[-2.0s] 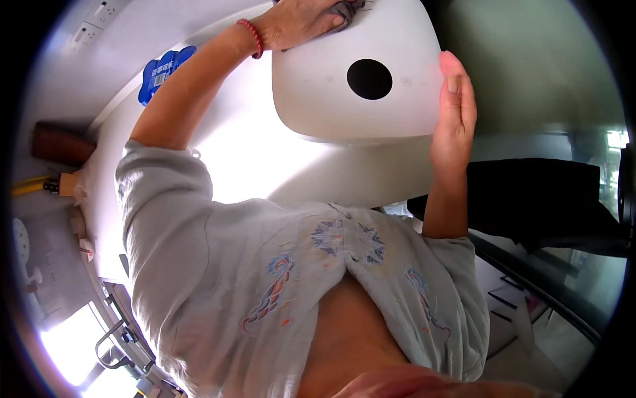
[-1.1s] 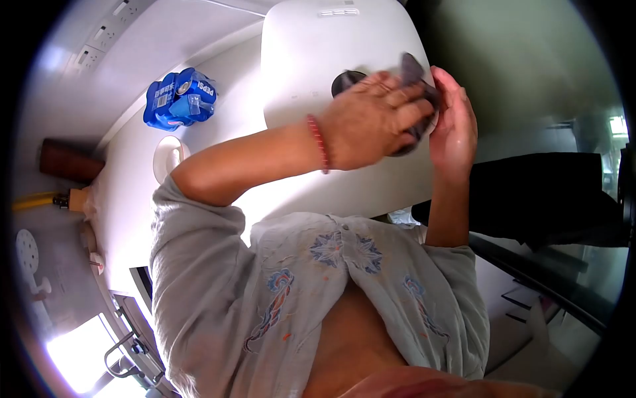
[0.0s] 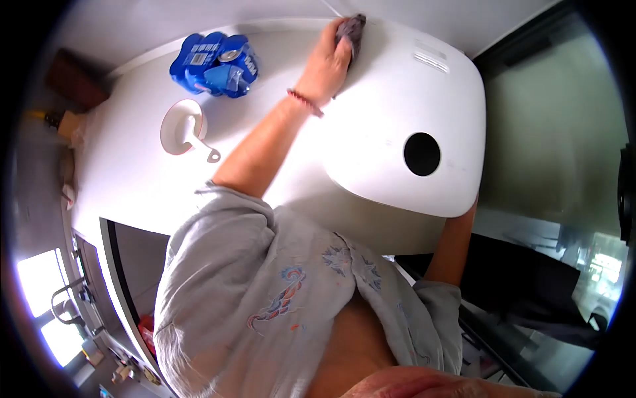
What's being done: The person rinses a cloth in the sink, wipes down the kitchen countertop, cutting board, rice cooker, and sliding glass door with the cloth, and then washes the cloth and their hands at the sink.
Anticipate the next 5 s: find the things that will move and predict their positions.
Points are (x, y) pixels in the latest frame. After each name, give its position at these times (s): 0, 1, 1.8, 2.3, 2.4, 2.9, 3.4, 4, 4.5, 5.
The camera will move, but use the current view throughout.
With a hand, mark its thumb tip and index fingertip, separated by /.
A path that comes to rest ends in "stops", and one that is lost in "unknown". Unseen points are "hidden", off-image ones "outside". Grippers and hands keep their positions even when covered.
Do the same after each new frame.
dark gray cloth: (351, 35) hidden (365, 83) (378, 166) (390, 133) (387, 44) (379, 45) (461, 75) (380, 90) (423, 57)
white rice cooker: (405, 117) (299, 155) (283, 164) stops
left hand: (353, 41)/(357, 24) (214, 137)/(222, 118) (355, 61)/(382, 44) (413, 135)/(421, 114) (411, 126)/(422, 108) (386, 124)/(401, 111) (381, 124)/(397, 110) (382, 122)/(394, 111) (384, 123)/(398, 113) (385, 134)/(395, 121)
right hand: (474, 150)/(455, 141) (368, 132)/(357, 115) (474, 140)/(461, 118) (364, 172)/(369, 150) (367, 139)/(374, 119) (386, 44)/(389, 44) (376, 53)/(370, 42) (459, 75)/(470, 75) (388, 106)/(383, 92) (421, 66)/(424, 57)

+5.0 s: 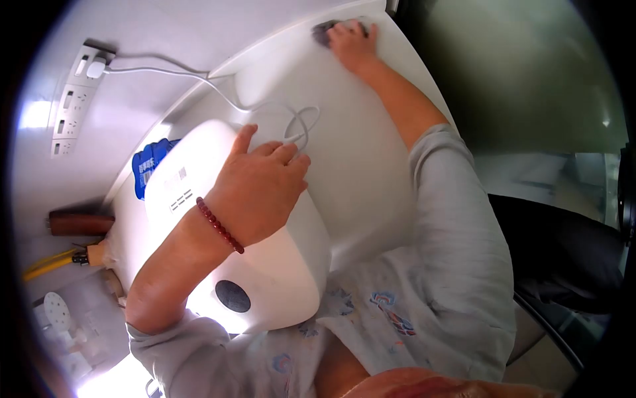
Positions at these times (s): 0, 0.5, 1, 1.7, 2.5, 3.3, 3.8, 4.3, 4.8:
dark gray cloth: (333, 32) (390, 31) (373, 221) (431, 212) (436, 289) (487, 183) (535, 124) (451, 87) outside
left hand: (292, 181)/(300, 156) (298, 179)/(305, 150) (308, 176)/(307, 149) (336, 330)/(351, 322) (437, 286)/(445, 267) (489, 160)/(495, 146) (535, 144)/(548, 117) (472, 89)/(463, 81) (458, 6)/outside
right hand: (337, 43)/(335, 31) (398, 52)/(392, 36) (390, 237)/(377, 229) (424, 223)/(428, 211) (444, 297)/(448, 280) (454, 261)/(465, 243) (531, 219)/(554, 192) (475, 95)/(473, 83) (470, 30)/(462, 34)

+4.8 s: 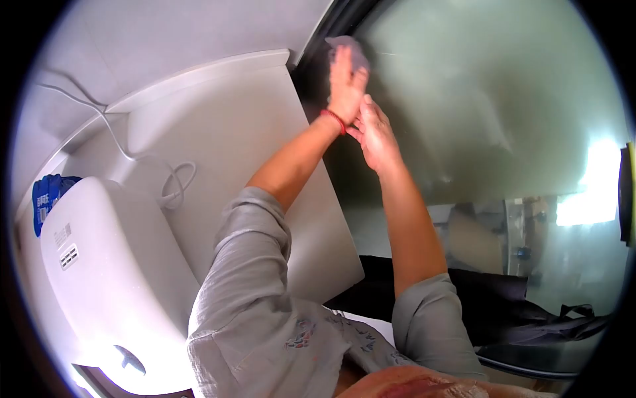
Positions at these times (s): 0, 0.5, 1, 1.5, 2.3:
dark gray cloth: (347, 56) (314, 82) (317, 87) (290, 108) (319, 92)
left hand: (360, 67)/(346, 45) (327, 79)/(318, 77) (329, 90)/(321, 86) (319, 88)/(318, 83) (329, 95)/(320, 94)
right hand: (364, 94)/(357, 95) (351, 119)/(352, 121) (359, 133)/(357, 128) (366, 149)/(364, 142) (429, 216)/(428, 206)

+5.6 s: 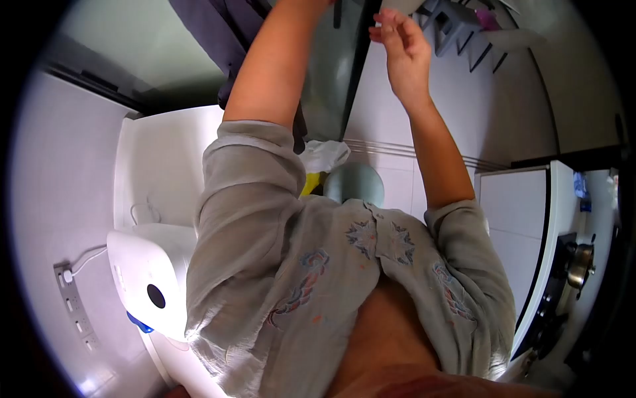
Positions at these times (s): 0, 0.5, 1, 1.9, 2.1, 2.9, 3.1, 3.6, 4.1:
dark gray cloth: hidden (331, 69) (320, 117) (363, 103) (450, 154) (499, 290) (491, 318) (473, 342) outside

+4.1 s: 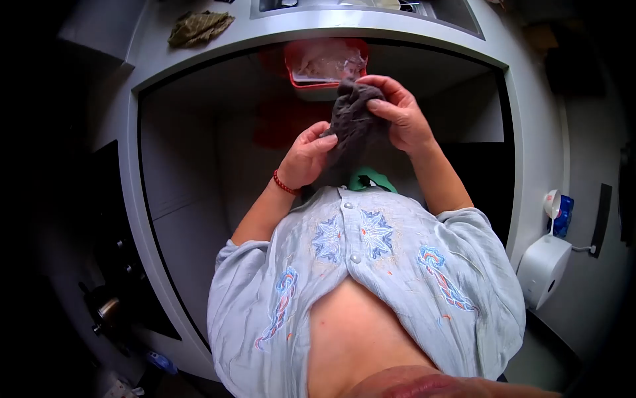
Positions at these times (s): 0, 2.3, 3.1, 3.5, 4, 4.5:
dark gray cloth: (353, 119) outside outside outside outside outside
left hand: (332, 132)/(340, 123) outside outside outside outside outside
right hand: (372, 101)/(364, 79) outside outside outside outside outside

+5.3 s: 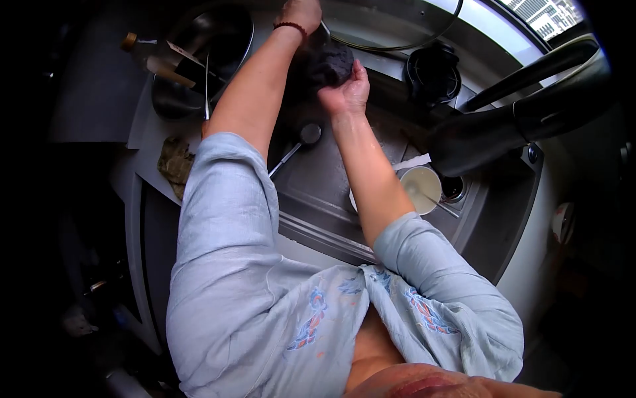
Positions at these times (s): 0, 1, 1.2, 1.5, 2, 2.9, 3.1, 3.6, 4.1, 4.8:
dark gray cloth: (328, 66) (355, 174) (360, 195) (362, 194) (377, 195) (341, 184) (333, 135) (333, 66) (333, 66) (356, 184)
left hand: outside/(309, 1) (371, 140)/(356, 144) (372, 159)/(361, 165) (355, 151)/(359, 158) (383, 159)/(375, 165) (327, 175)/(334, 162) (313, 124)/(315, 110) outside outside/(313, 2) (356, 151)/(349, 152)
right hand: (353, 57)/(342, 48) (365, 138)/(356, 148) (358, 164)/(354, 177) (371, 171)/(360, 178) (381, 168)/(376, 179) (348, 161)/(328, 151) (339, 112)/(333, 106) (349, 57)/(344, 48) (357, 55)/(337, 45) (353, 146)/(343, 154)

